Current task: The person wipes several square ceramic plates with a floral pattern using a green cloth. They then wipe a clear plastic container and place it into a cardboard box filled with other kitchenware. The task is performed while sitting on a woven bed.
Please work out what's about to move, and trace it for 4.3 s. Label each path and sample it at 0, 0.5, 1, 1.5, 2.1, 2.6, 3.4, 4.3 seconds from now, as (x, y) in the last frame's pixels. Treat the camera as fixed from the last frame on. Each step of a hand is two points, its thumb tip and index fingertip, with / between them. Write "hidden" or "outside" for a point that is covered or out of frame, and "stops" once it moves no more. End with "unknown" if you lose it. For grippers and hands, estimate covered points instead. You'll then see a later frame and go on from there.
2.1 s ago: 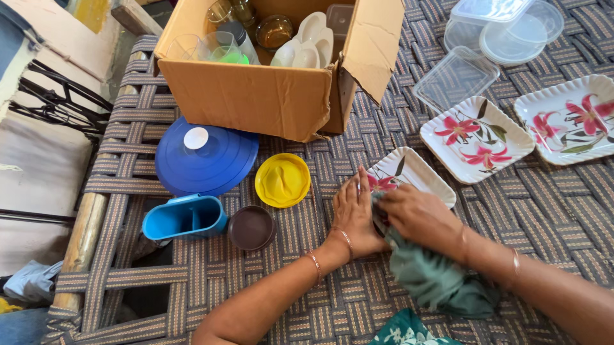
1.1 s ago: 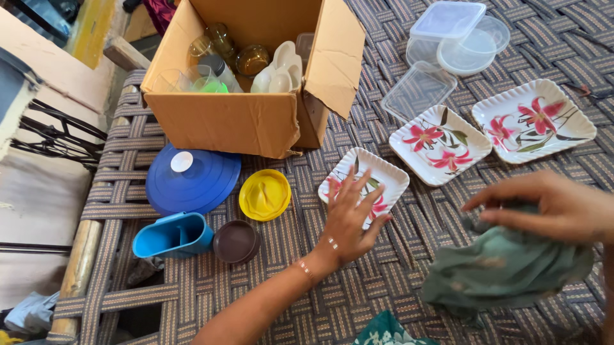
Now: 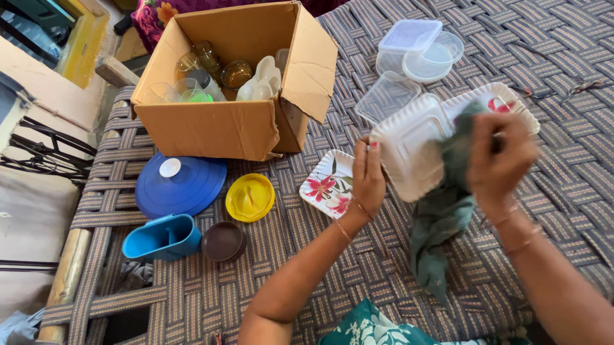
green cloth: (445, 201) (440, 216) (420, 244) (434, 216) (416, 234) (416, 221) (438, 180) (413, 226)
square floral plate: (414, 147) (392, 165) (390, 167) (382, 166) (392, 193) (400, 186) (411, 165) (408, 165)
left hand: (374, 143)/(381, 139) (349, 157)/(362, 150) (347, 157)/(364, 153) (341, 157)/(356, 155) (377, 167)/(384, 181) (379, 172)/(388, 181) (380, 189)/(386, 176) (376, 190)/(387, 174)
right hand: (477, 124)/(476, 127) (396, 179)/(392, 157) (386, 180)/(382, 148) (370, 189)/(367, 156) (402, 156)/(394, 125) (418, 144)/(411, 113) (389, 182)/(387, 148) (387, 184)/(369, 162)

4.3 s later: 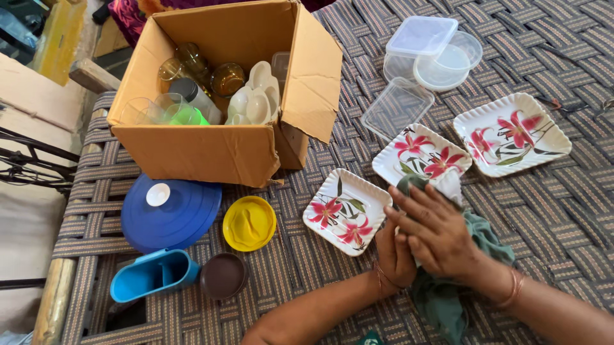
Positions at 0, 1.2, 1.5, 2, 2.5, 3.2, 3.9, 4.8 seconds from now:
green cloth: (446, 287) (451, 300) (441, 286) (437, 287) (443, 289) (444, 272) (456, 258) (422, 280)
square floral plate: (434, 206) (429, 211) (408, 213) (394, 200) (410, 216) (396, 190) (395, 198) (387, 188)
left hand: (399, 238)/(409, 215) (386, 213)/(395, 213) (378, 206)/(386, 214) (349, 197)/(356, 184) (379, 198)/(389, 213) (339, 165)/(368, 164) (348, 163)/(382, 166) (345, 169)/(370, 166)
right hand: (411, 232)/(391, 206) (393, 234)/(383, 196) (433, 187)/(435, 150) (416, 202)/(428, 161) (441, 188)/(456, 146) (441, 197)/(444, 190) (485, 153)/(482, 148) (386, 205)/(367, 186)

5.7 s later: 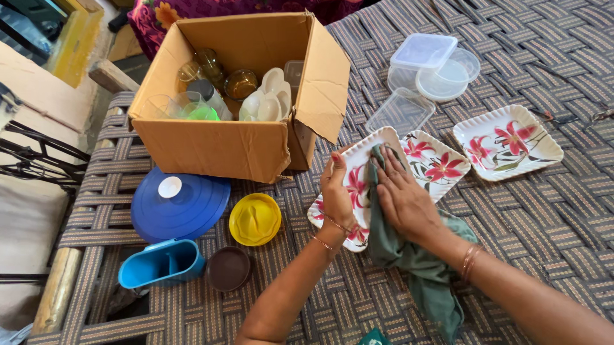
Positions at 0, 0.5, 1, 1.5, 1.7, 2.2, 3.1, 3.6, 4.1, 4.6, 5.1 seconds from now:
green cloth: (417, 261) (417, 259) (421, 267) (419, 262) (422, 264) (419, 267) (420, 265) (446, 250) (424, 273) (419, 258) (418, 262)
square floral plate: (372, 174) (376, 177) (369, 171) (370, 167) (384, 172) (394, 178) (380, 180) (380, 172) (367, 167) (358, 159) (347, 162)
left hand: (333, 155)/(354, 149) (336, 160)/(360, 154) (325, 152)/(350, 146) (313, 154)/(342, 145) (334, 160)/(361, 151) (352, 160)/(379, 154) (337, 156)/(366, 152) (329, 165)/(360, 154) (314, 169)/(306, 154) (301, 158)/(301, 145) (284, 157)/(289, 141)
right hand: (378, 193)/(377, 166) (385, 193)/(380, 166) (380, 193)/(381, 165) (383, 198)/(369, 187) (374, 202)/(373, 175) (373, 208)/(366, 181) (390, 186)/(382, 165) (368, 226)/(359, 190) (381, 213)/(371, 189) (399, 188)/(383, 176) (396, 193)/(378, 184)

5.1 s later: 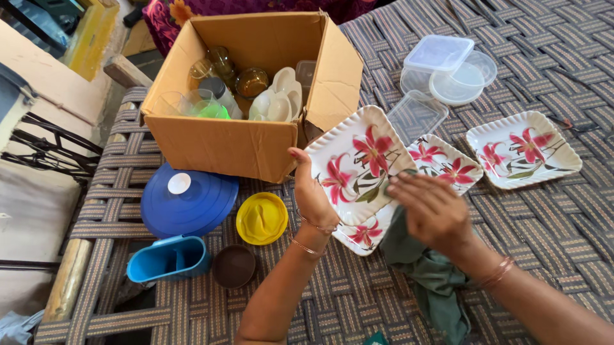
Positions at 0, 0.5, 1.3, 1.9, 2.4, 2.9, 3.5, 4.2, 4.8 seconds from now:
green cloth: (427, 268) (449, 249) (473, 236) (461, 252) (454, 257) (473, 243) (462, 296) (455, 264) (449, 266)
square floral plate: (359, 165) (365, 191) (364, 205) (348, 209) stops
square floral plate: (444, 165) (444, 165) (444, 165) (444, 165) (427, 163) (480, 203) (400, 313) (379, 270) (419, 199)
left hand: (296, 157)/(301, 141) (350, 148)/(360, 162) (360, 186)/(360, 162) (416, 206)/(415, 181) (413, 221)/(411, 198) (431, 206)/(428, 187) (334, 225)/(364, 219) (322, 221)/(357, 212) (370, 179)/(392, 173)
right hand: (407, 198)/(389, 188) (503, 181)/(499, 181) (550, 131)/(527, 131) (466, 150)/(466, 142) (422, 192)/(419, 167) (505, 140)/(512, 124) (387, 231)/(379, 212) (364, 267)/(349, 244) (405, 188)/(402, 163)

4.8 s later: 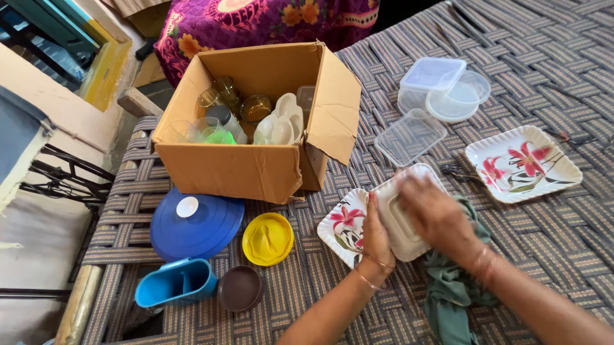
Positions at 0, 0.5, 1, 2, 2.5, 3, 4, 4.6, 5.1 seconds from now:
green cloth: (451, 278) (451, 281) (449, 288) (451, 300) (468, 269) (470, 269) (459, 293) (465, 293) (445, 272)
square floral plate: (408, 213) (403, 208) (402, 211) (428, 224) (436, 222) (436, 226) (428, 224) (422, 212) (405, 210)
left hand: (370, 195)/(391, 189) (360, 197)/(376, 184) (358, 196)/(375, 185) (385, 217)/(399, 206) (393, 222)/(412, 234) (397, 230)/(403, 226) (376, 213)/(400, 208) (368, 210)/(393, 202) (355, 210)/(369, 196)
right hand: (403, 202)/(399, 178) (424, 186)/(427, 155) (423, 189)/(432, 154) (403, 225)/(412, 182) (405, 234)/(400, 209) (404, 228)/(388, 204) (398, 227)/(391, 193) (389, 234)/(382, 202) (462, 187)/(457, 182)

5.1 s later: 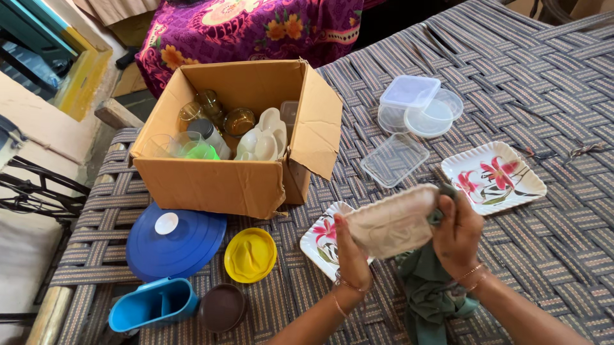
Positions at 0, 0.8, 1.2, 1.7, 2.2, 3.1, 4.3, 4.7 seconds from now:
green cloth: (430, 283) (465, 272) (441, 284) (433, 284) (437, 271) (425, 300) (436, 277) (436, 280)
square floral plate: (391, 222) (423, 233) (398, 221) (386, 221) (371, 212) (392, 219) (353, 244) (359, 238)
left hand: (342, 223)/(355, 207) (397, 232)/(381, 200) (371, 209)/(374, 202) (350, 211)/(375, 207) (319, 207)/(350, 202) (345, 213)/(374, 211) (343, 213)/(345, 190) (344, 212)/(349, 192)
right hand: (444, 199)/(439, 194) (533, 178)/(495, 202) (440, 234)/(433, 219) (408, 229)/(398, 207) (364, 256)/(365, 215) (374, 255)/(370, 210) (358, 295)/(338, 273) (361, 288)/(350, 267)

